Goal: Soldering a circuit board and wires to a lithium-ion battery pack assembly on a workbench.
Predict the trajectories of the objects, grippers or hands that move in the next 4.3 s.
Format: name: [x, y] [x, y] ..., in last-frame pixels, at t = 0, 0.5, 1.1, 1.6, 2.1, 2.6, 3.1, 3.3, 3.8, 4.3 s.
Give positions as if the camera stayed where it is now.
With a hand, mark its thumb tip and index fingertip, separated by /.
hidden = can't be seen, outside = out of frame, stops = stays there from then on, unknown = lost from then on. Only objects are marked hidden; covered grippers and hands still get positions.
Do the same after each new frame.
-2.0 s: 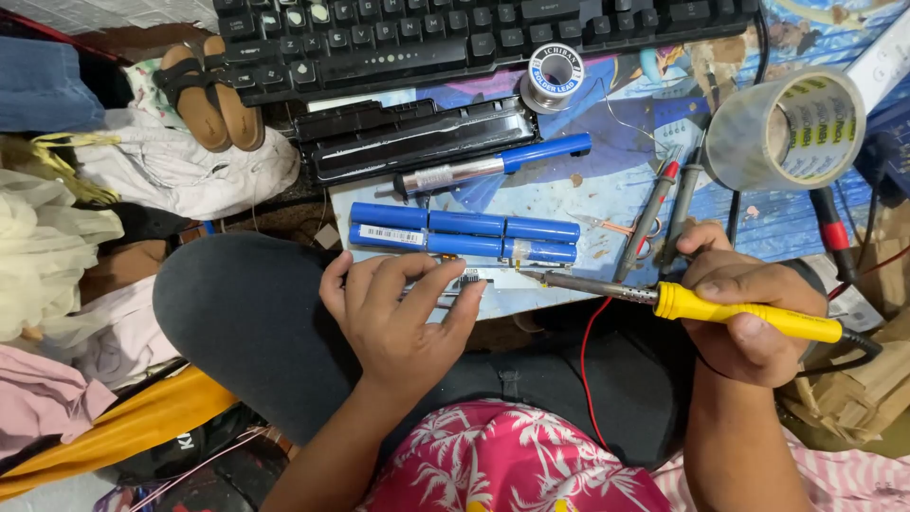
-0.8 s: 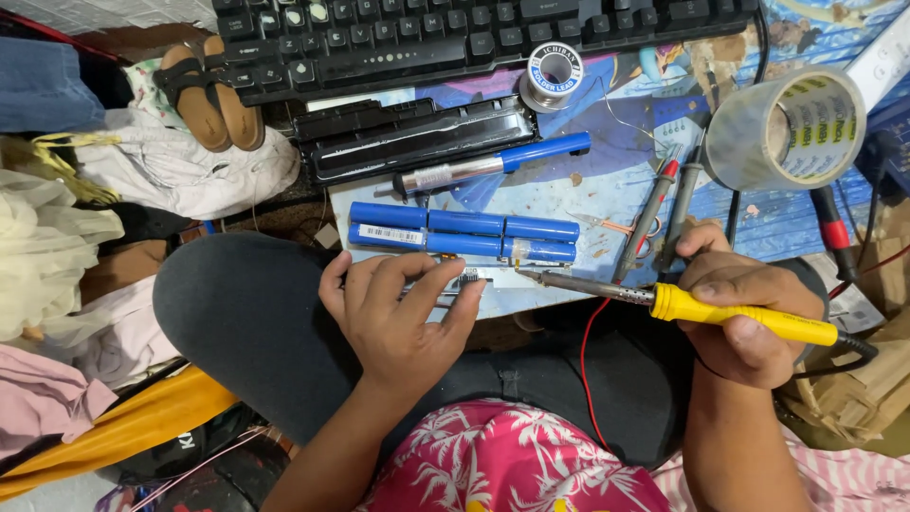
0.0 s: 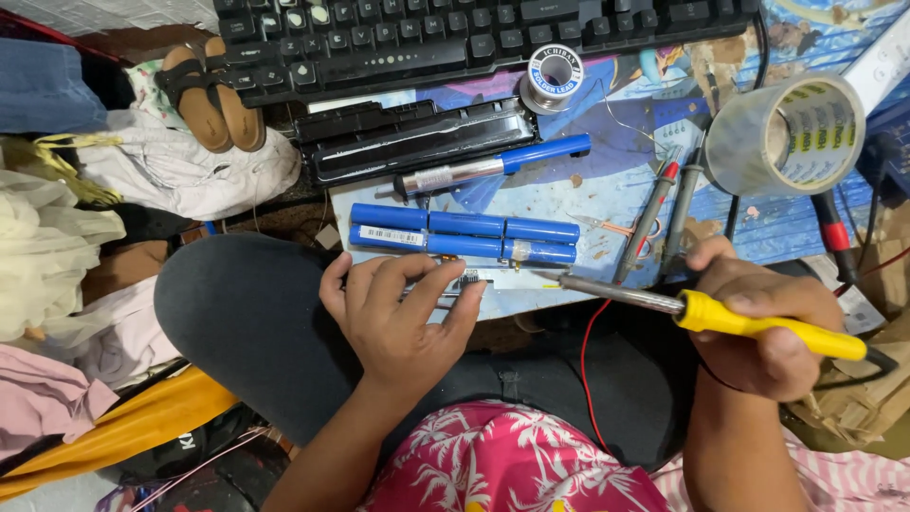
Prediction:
yellow soldering iron: [698, 311] [743, 317] [676, 348] [670, 345] [667, 343] [672, 343] [667, 342] [666, 342] [664, 342] [678, 342]
right hand: [772, 336]/[734, 311] [787, 364]/[771, 328] [723, 396]/[694, 361] [715, 393]/[684, 356] [711, 390]/[683, 353] [716, 390]/[688, 350] [710, 388]/[683, 351] [707, 388]/[682, 349] [706, 390]/[680, 348] [729, 390]/[697, 348]

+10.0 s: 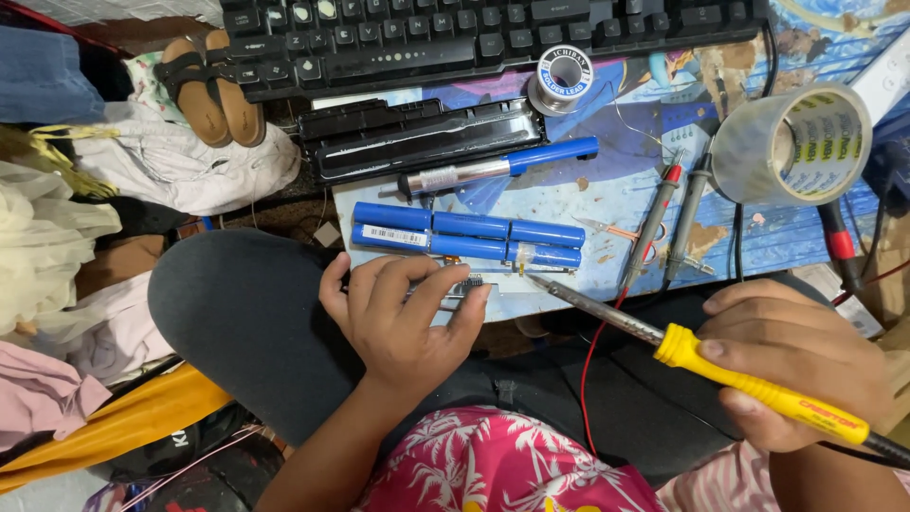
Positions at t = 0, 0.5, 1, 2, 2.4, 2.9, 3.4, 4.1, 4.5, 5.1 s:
right hand: [737, 400]/[709, 352] [730, 397]/[703, 350] [718, 392]/[692, 348] [730, 398]/[703, 351] [718, 393]/[694, 350] [721, 393]/[694, 348] [737, 392]/[706, 347] [727, 392]/[696, 345] [726, 391]/[694, 343] [738, 383]/[707, 338]

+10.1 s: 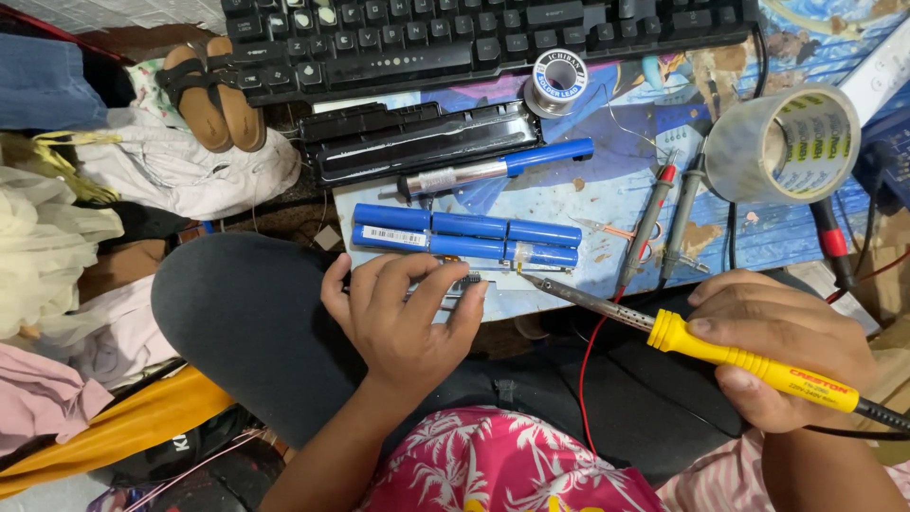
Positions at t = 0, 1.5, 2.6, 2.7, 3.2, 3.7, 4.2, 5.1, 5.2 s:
right hand: [725, 371]/[694, 329] [742, 363]/[710, 320] [732, 365]/[701, 322] stops

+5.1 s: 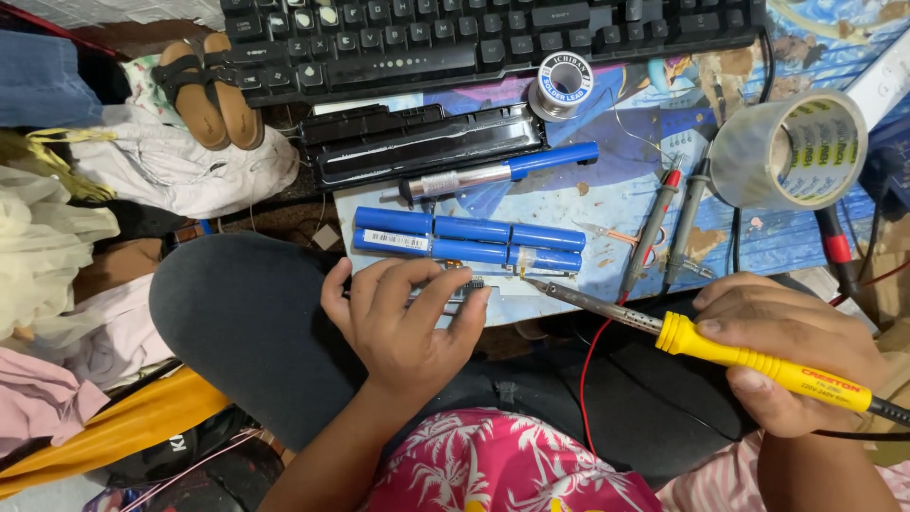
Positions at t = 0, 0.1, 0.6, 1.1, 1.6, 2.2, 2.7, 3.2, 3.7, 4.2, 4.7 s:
yellow soldering iron: [680, 336] [680, 337] [681, 335] [703, 335] [700, 333] [695, 337] [698, 338] [695, 337] [691, 336] [688, 334] [685, 332]
left hand: [482, 279]/[469, 282] [481, 279]/[468, 280] [483, 283]/[469, 282] [487, 286]/[474, 275] [494, 289]/[496, 288] [509, 290]/[504, 301] stops
right hand: [738, 374]/[706, 327] [737, 373]/[704, 329] [739, 371]/[706, 327] [772, 368]/[730, 324] [763, 363]/[727, 320] [758, 368]/[723, 326] [766, 371]/[725, 330] [762, 370]/[723, 332] [756, 368]/[717, 330] [749, 366]/[714, 324] [743, 362]/[710, 321]

